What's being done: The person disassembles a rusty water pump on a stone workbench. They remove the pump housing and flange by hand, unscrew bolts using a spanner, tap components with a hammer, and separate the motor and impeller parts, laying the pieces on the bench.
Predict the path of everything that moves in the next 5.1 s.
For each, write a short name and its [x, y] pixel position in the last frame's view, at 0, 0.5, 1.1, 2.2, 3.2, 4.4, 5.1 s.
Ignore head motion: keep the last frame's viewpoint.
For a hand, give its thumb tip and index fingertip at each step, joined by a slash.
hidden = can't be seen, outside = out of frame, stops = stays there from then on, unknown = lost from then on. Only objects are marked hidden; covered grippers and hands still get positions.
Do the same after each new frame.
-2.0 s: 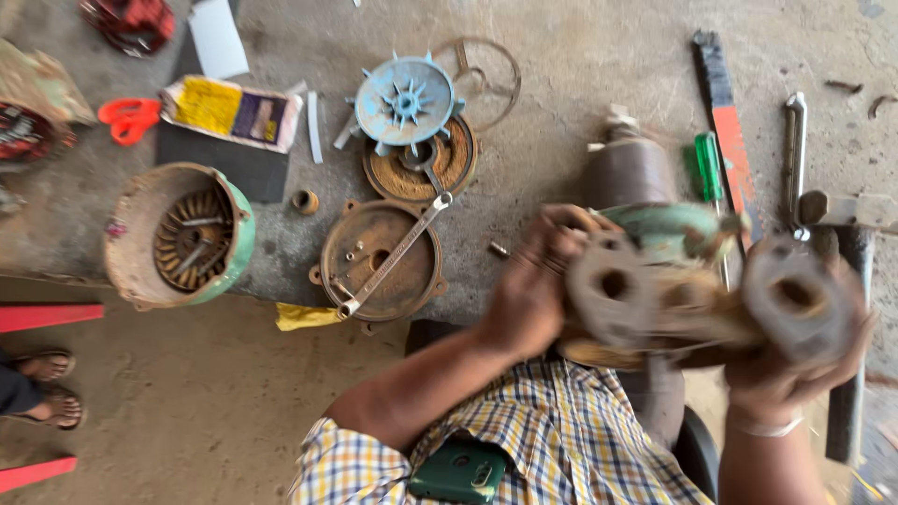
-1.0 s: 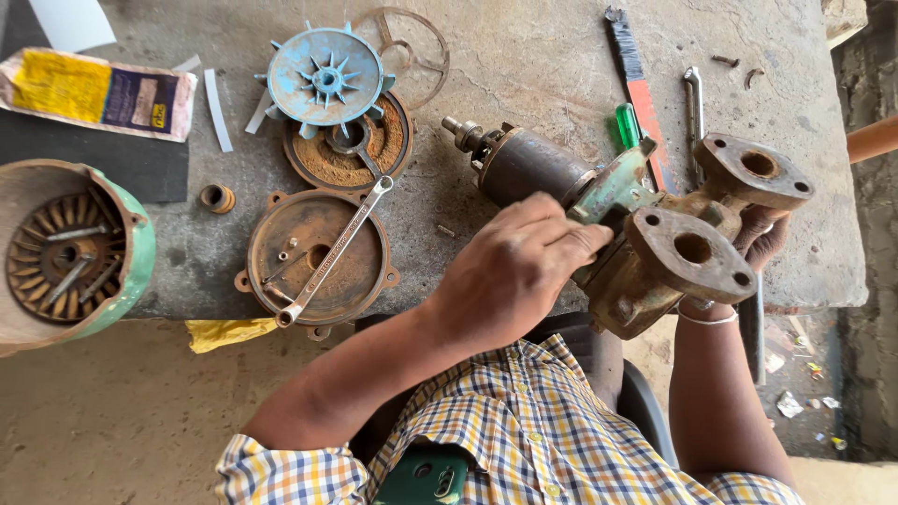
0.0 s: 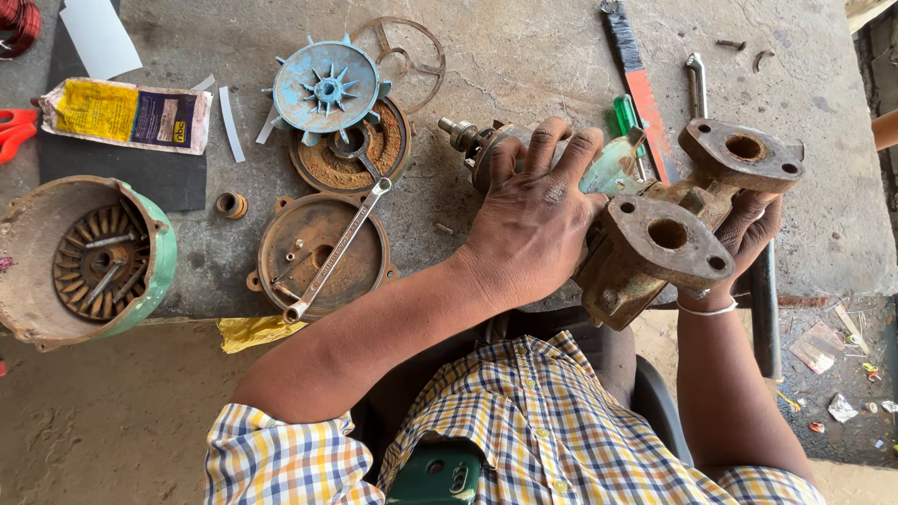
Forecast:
small open-ended spanner: hidden hidden hidden hidden hidden [580, 193] [564, 259]
left hand: [590, 218]/[580, 206] [587, 228]/[599, 189] [596, 225]/[585, 209] [563, 240]/[588, 211] [594, 259]/[600, 206] [603, 203]/[609, 167] [538, 313]/[530, 309]
right hand: [762, 193]/[735, 179] [765, 193]/[737, 175] [772, 188]/[746, 168] [788, 184]/[762, 155] unknown

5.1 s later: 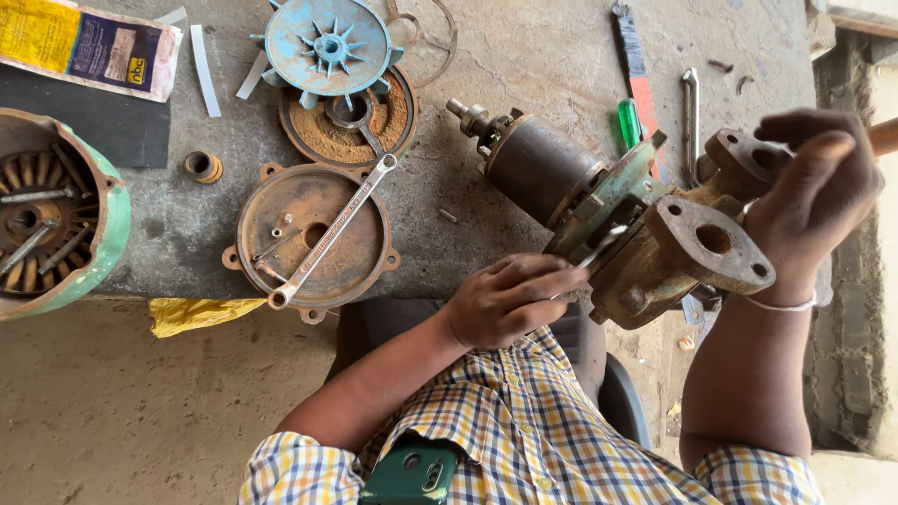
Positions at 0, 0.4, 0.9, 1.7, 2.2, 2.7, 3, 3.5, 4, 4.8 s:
small open-ended spanner: [592, 257] [617, 193] [690, 127] [562, 266] [594, 266] [596, 261] [597, 258] [600, 252] [567, 261] [609, 243]
left hand: [559, 309]/[555, 305] [624, 199]/[646, 148] [669, 149]/[709, 89] [548, 308]/[539, 291] [565, 319]/[564, 319] [594, 224]/[594, 199] [625, 233]/[630, 211] [591, 302]/[583, 298] [552, 304]/[544, 312] [610, 278]/[604, 275]
right hand: [846, 147]/[780, 131] [786, 308]/[725, 238] [783, 282]/[739, 245] [701, 300]/[679, 288] [777, 248]/[729, 245] [768, 247]/[725, 245] [768, 246]/[725, 242] [708, 231]/[728, 233] [717, 238]/[729, 236] [720, 233]/[729, 234]

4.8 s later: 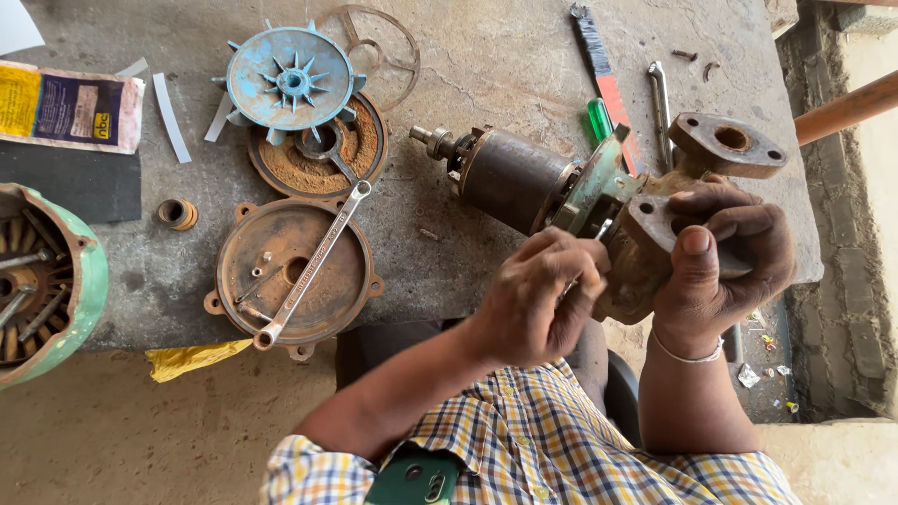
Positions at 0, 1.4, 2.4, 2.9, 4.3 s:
small open-ended spanner: [591, 248] [593, 258] [584, 252] [583, 267] [595, 252]
left hand: [596, 284]/[589, 282] [600, 307]/[598, 281] [603, 264]/[602, 242] [587, 334]/[575, 327] [599, 287]/[595, 281]

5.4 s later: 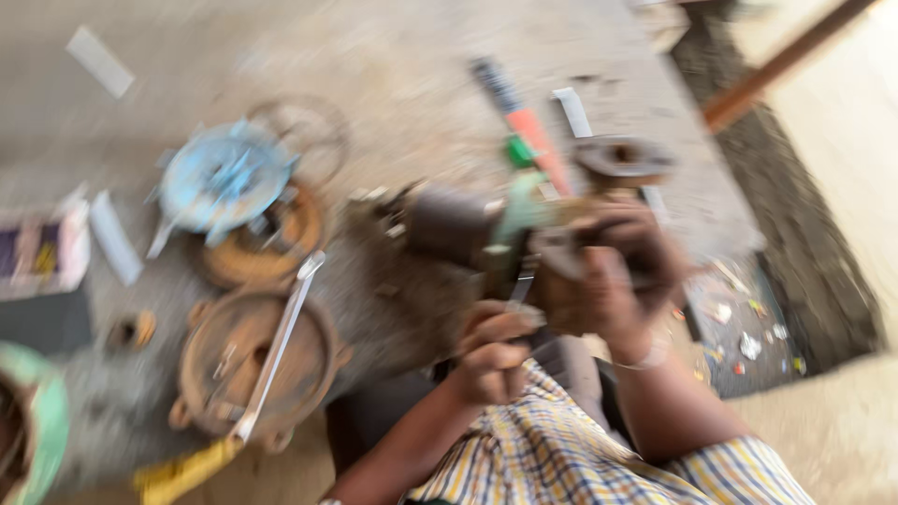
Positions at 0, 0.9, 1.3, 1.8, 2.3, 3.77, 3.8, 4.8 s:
rusty pump housing with rotor: [540, 238] [616, 247] [614, 253] [569, 271] [551, 249] [465, 172] [465, 171] [449, 172]
small open-ended spanner: [519, 295] [750, 312] [674, 230] [633, 297] [598, 349] [547, 295] [546, 292] [514, 215]
left hand: [526, 346]/[513, 352] [689, 345]/[691, 285] [651, 296]/[621, 280] [553, 333]/[540, 311] [471, 198]/[465, 183] [428, 61]/[401, 42] [425, 62]/[398, 46] [413, 72]/[388, 53]
right hand: [593, 246]/[599, 247] [738, 305]/[709, 297] [666, 216]/[648, 199] [615, 287]/[600, 275] [596, 350]/[571, 317] [552, 316]/[542, 286] [551, 313]/[542, 283] [526, 248]/[519, 217]

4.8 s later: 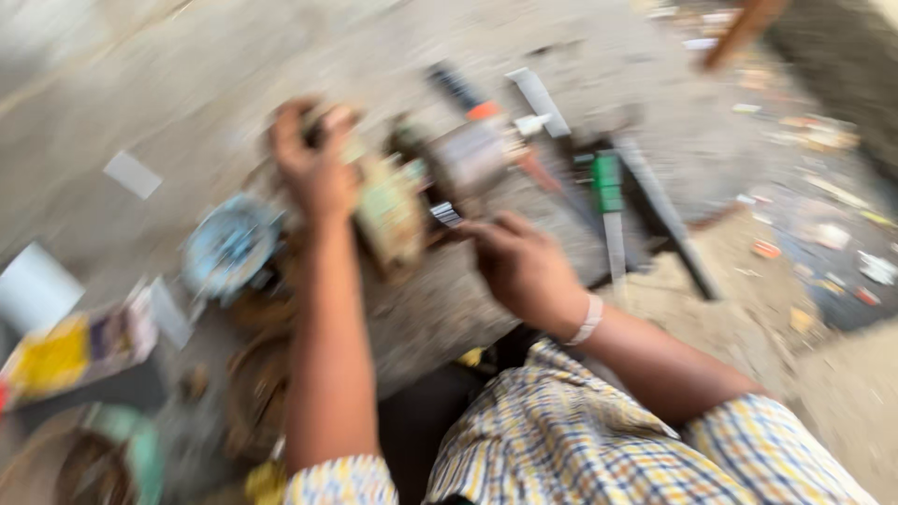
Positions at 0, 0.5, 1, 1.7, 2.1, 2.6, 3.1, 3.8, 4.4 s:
rusty pump housing with rotor: [407, 189] [396, 190] [414, 176] [397, 165] [410, 164] [408, 177] [433, 210] [443, 204] [438, 203]
small open-ended spanner: [456, 222] [438, 133] [532, 212] [548, 198] [530, 168] [467, 187] [498, 233] [578, 219] [567, 234]
left hand: [343, 114]/[317, 104] [320, 117]/[299, 104] [438, 226]/[422, 207] [418, 178]/[398, 166] [404, 172]/[386, 163] [415, 233]/[374, 229] [441, 270]/[397, 263] [450, 213]/[437, 206] [448, 218]/[432, 219]
right hand: [478, 249]/[460, 223] [431, 149]/[437, 146] [545, 205]/[534, 203] [568, 190]/[553, 188] [520, 177]/[512, 177] [452, 194]/[461, 193] [486, 241]/[488, 235] [604, 209]/[579, 217] [593, 224]/[564, 227]

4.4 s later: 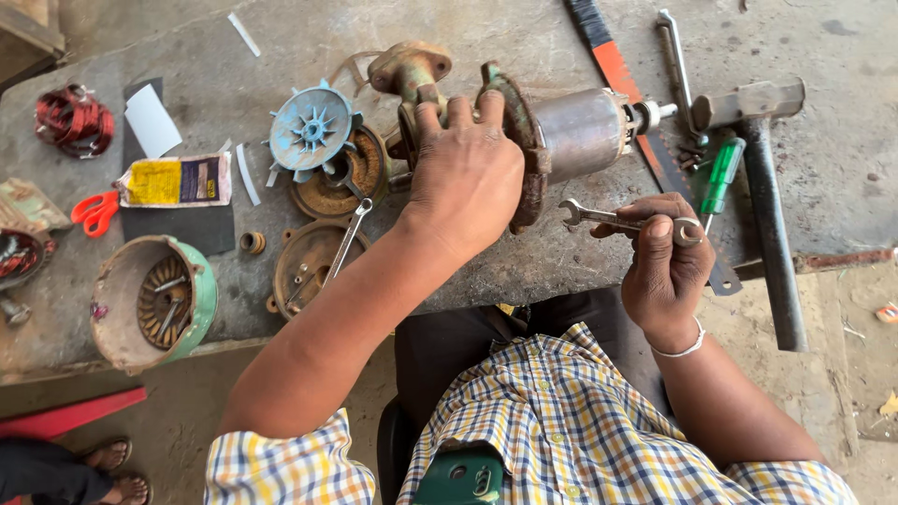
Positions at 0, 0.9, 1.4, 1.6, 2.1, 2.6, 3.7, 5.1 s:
rusty pump housing with rotor: [498, 144] [497, 150] [485, 146] [488, 145] [482, 146] stops
small open-ended spanner: [627, 222] [558, 210] [534, 190] [510, 108] [525, 214] stops
left hand: [504, 164]/[488, 161] [493, 85]/[490, 76] [497, 78]/[490, 72] [481, 81]/[485, 60] [475, 71]/[482, 57] [476, 69]/[479, 58] [468, 63]/[477, 55] [475, 63]/[474, 66]
right hand: [661, 219]/[628, 212] [559, 222]/[566, 209] [524, 184]/[539, 178] [502, 91]/[514, 103] [520, 222]/[533, 221] [513, 229]/[526, 225] [513, 224]/[529, 229] [514, 222]/[527, 218]

